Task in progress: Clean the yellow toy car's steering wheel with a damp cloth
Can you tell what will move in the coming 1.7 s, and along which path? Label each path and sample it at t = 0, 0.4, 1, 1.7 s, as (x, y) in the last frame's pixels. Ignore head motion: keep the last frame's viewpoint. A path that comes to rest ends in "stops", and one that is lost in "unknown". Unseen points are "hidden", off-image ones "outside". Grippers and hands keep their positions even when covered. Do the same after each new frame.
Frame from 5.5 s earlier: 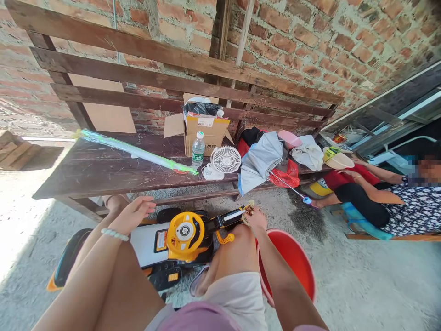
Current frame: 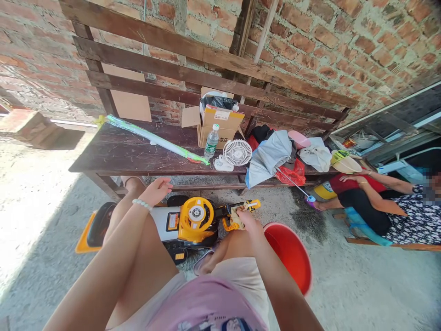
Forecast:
yellowish patterned cloth: hidden (235, 217) (223, 211) (192, 205)

